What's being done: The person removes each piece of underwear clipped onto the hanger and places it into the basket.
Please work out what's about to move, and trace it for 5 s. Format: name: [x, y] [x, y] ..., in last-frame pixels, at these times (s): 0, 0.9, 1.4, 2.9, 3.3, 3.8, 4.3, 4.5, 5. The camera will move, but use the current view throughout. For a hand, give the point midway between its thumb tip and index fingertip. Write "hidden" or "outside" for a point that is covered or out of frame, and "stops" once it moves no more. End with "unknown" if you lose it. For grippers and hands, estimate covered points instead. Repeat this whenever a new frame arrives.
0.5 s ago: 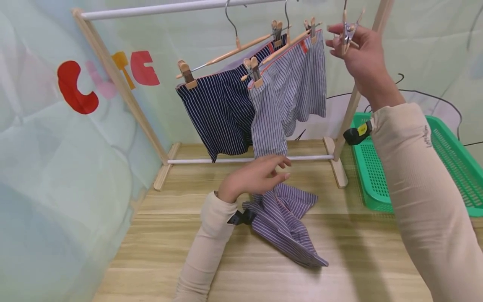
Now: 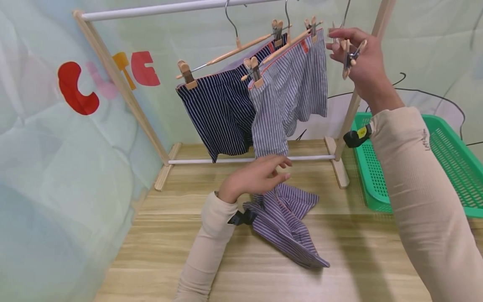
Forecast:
purple striped underwear: [287, 224] [287, 224] [287, 224] [287, 224] [287, 224] [287, 224] [285, 225] [285, 222] [283, 214]
right hand: [320, 42] [330, 51] [313, 83] [274, 176] [270, 192] [268, 203] [268, 206] [269, 203] [272, 200]

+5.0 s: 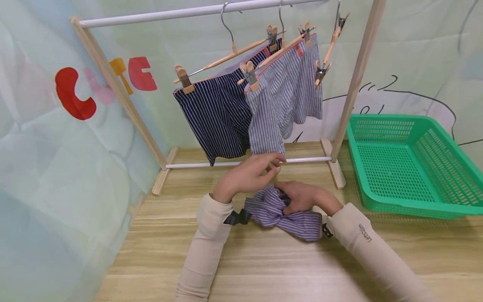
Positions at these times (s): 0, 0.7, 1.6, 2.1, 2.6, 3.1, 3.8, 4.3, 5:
purple striped underwear: [281, 215] [281, 207] [291, 183] [301, 170] [323, 152] [339, 146] [360, 148] [373, 149] [386, 165]
right hand: [270, 202] [270, 194] [283, 175] [296, 162] [320, 148] [337, 141] [362, 140] [374, 145] [388, 156]

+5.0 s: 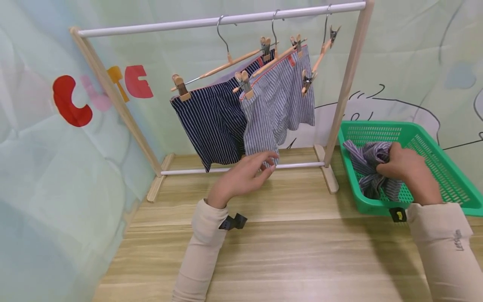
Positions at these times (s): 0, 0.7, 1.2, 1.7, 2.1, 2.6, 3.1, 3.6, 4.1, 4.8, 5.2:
purple striped underwear: [374, 168] [374, 175] [375, 181] [397, 179] stops
left hand: [267, 164] [266, 164] [266, 163] [261, 162] [258, 156] [245, 145] [237, 114] [236, 94] [243, 81] stops

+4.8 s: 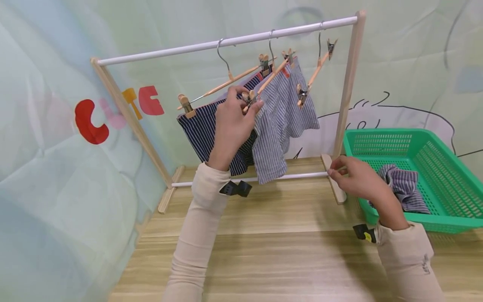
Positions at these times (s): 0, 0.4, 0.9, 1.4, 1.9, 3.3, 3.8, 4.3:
light gray striped underwear: [281, 117] [281, 117] [281, 114] [280, 112] [277, 119] [280, 152] [280, 155] [281, 162]
wooden clip hanger: [272, 77] [271, 77] [269, 72] [270, 70] [267, 79] [274, 116] [277, 124] [281, 132]
left hand: [246, 98] [245, 95] [240, 94] [233, 96] [229, 105] [233, 138] [234, 142] [236, 147]
right hand: [318, 171] [319, 170] [318, 170] [318, 172] [318, 172] [324, 154] stops

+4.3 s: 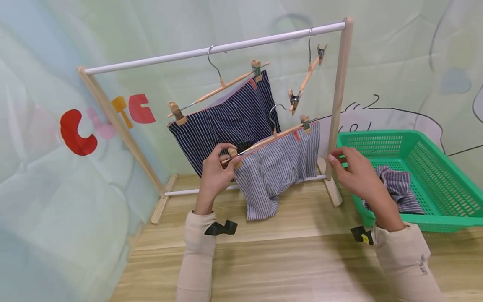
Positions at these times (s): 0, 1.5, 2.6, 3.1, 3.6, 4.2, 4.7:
light gray striped underwear: [275, 167] [280, 180] [281, 181] stops
wooden clip hanger: [275, 137] [289, 153] [289, 157] stops
left hand: [229, 154] [240, 161] [237, 161] stops
right hand: [319, 156] [315, 139] [309, 143] [306, 147] stops

